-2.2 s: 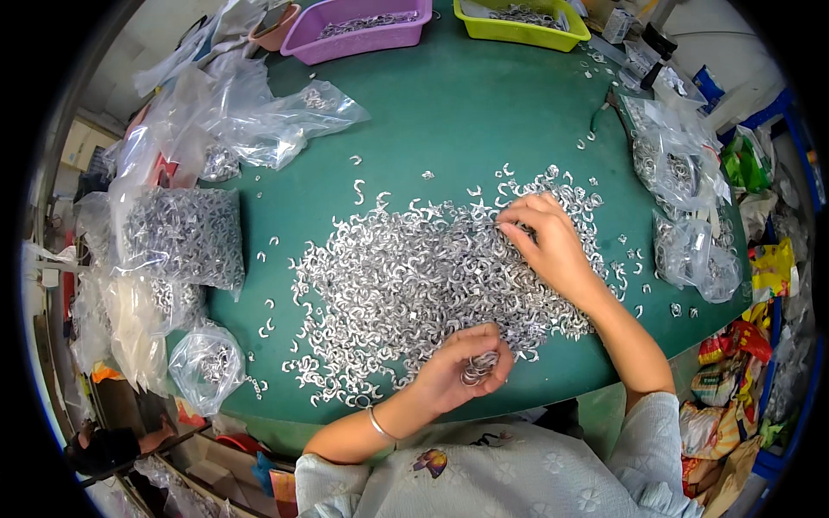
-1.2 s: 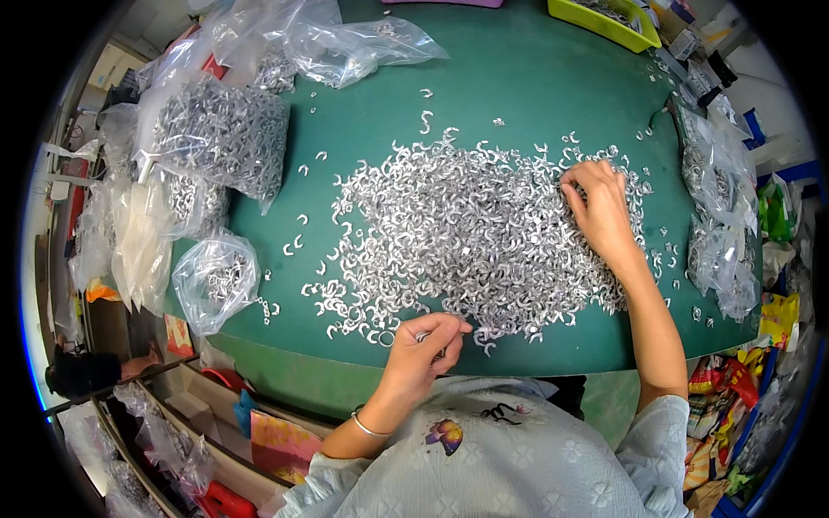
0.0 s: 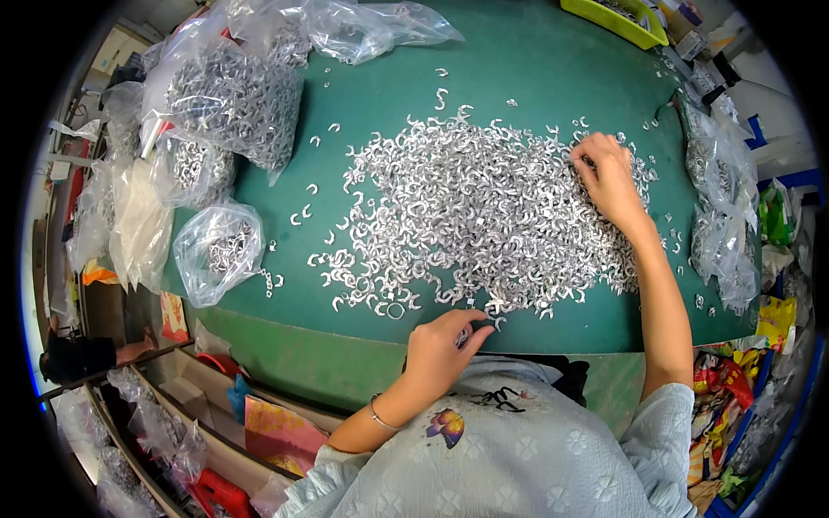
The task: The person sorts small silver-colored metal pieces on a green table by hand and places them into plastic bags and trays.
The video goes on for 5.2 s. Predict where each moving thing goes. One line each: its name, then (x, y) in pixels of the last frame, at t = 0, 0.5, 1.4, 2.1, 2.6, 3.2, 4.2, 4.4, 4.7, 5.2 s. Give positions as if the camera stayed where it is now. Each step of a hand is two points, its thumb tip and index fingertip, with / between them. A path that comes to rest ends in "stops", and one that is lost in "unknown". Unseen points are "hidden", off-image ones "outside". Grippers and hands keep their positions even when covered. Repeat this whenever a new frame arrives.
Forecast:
handful of silver metal rings: (462, 338) hidden hidden (335, 255) (324, 233) (308, 202) (479, 288) (487, 293) (520, 305) (510, 314)
silver star-shaped metal piece: hidden (472, 306) hidden (309, 254) hidden hidden hidden hidden hidden hidden
silver star-shaped metal piece: hidden hidden hidden hidden hidden hidden hidden hidden (562, 276) (540, 292)
large silver metal hoop: hidden hidden hidden hidden hidden hidden hidden hidden (573, 266) (589, 276)
left hand: (484, 328)/(482, 314) (454, 313)/(456, 304) (456, 317)/(454, 303) (328, 221)/(339, 225) (160, 109)/(168, 110) (351, 177)/(361, 171) (509, 285)/(516, 274) (514, 291)/(521, 280) (541, 278)/(551, 278) (531, 282)/(546, 291)
right hand: (581, 162)/(577, 158) (555, 285)/(543, 275) (549, 281)/(532, 269) (507, 317)/(493, 312) (467, 324)/(474, 313) (636, 281)/(623, 260) (599, 243)/(597, 234) (576, 222)/(583, 212) (574, 272)/(575, 268) (595, 295)/(591, 243)

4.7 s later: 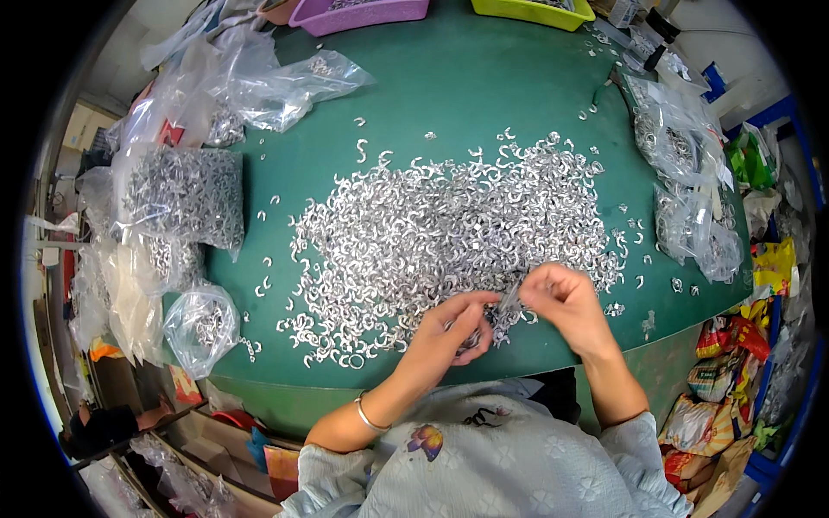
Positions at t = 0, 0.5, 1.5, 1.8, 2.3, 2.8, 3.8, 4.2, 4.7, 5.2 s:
handful of silver metal rings: (468, 339) (454, 352) (445, 359) (443, 361) (411, 329) (405, 327) (370, 357) (317, 337) (263, 311) (480, 323)
silver star-shaped metal piece: (506, 303) (481, 326) (470, 333) (468, 335) (433, 298) (439, 304) (409, 339) hidden hidden hidden
large silver metal hoop: (517, 290) (527, 303) (533, 322) (531, 315) hidden hidden hidden hidden hidden hidden
left hand: (482, 310)/(498, 305) (469, 319)/(488, 323) unknown
right hand: (518, 296)/(519, 292) (536, 321)/(523, 269) (540, 317)/(506, 293) (532, 306)/(500, 284) (445, 16)/(431, 17) (446, 298)/(432, 285) (453, 339)/(439, 336) (452, 337)/(440, 339) (475, 316)/(465, 300) (495, 262)/(468, 259)

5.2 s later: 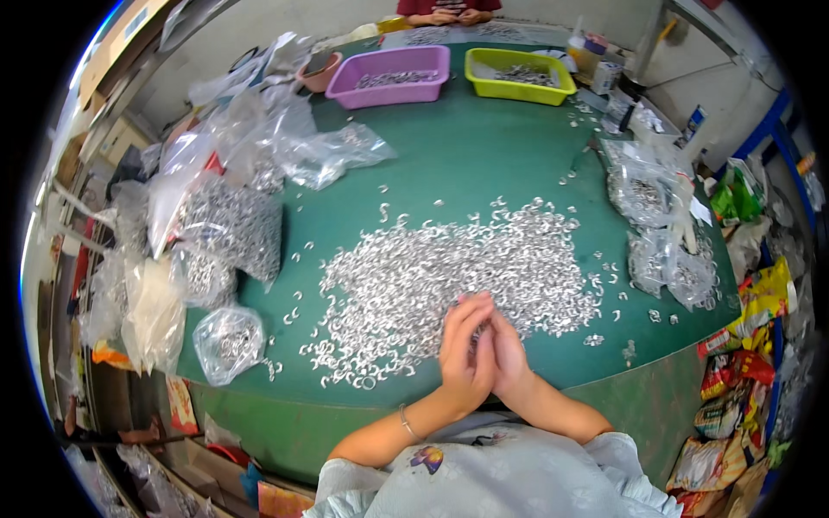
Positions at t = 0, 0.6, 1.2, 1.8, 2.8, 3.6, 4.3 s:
pile of silver crescent-shaped metal pieces: (447, 285) (461, 286) (455, 293) (457, 294) (457, 293) (447, 287) (449, 268)
handful of silver metal rings: (474, 347) (659, 196) hidden hidden hidden hidden hidden
left hand: (480, 331)/(484, 309) (436, 318)/(430, 283) (450, 327)/(442, 277) (448, 323)/(444, 276) (446, 308)/(442, 270) (450, 258)/(441, 226) (435, 358)/(448, 337)
right hand: (488, 302)/(466, 300) (669, 175)/(661, 179) (497, 336)/(489, 292) (563, 228)/(567, 225) (500, 342)/(492, 299) (472, 274)/(469, 241) (486, 349)/(491, 337)

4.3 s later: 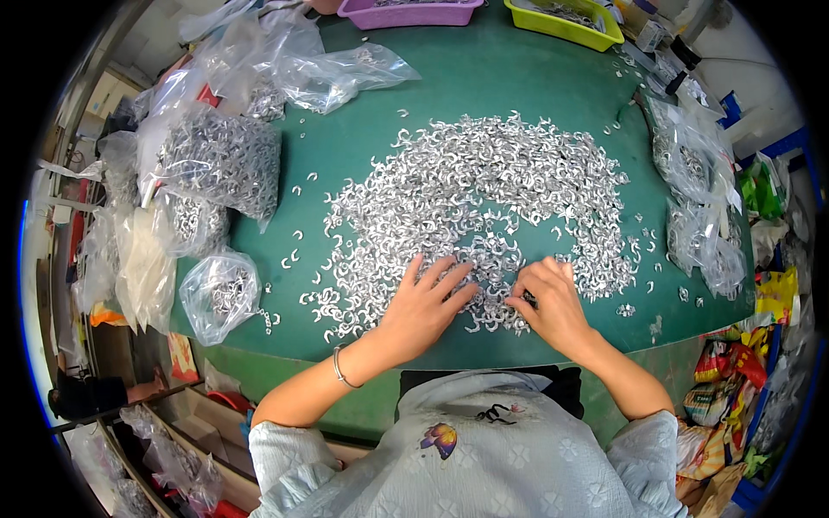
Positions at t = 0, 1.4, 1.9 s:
pile of silver crescent-shaped metal pieces: (473, 207) (459, 212) (452, 214)
small bunch of silver metal bits: (528, 298) hidden (517, 236)
left hand: (455, 310)/(472, 288) (413, 264)/(417, 240) (386, 241)/(383, 216)
right hand: (513, 305)/(520, 292) (465, 254)/(471, 248) (520, 217)/(518, 230)

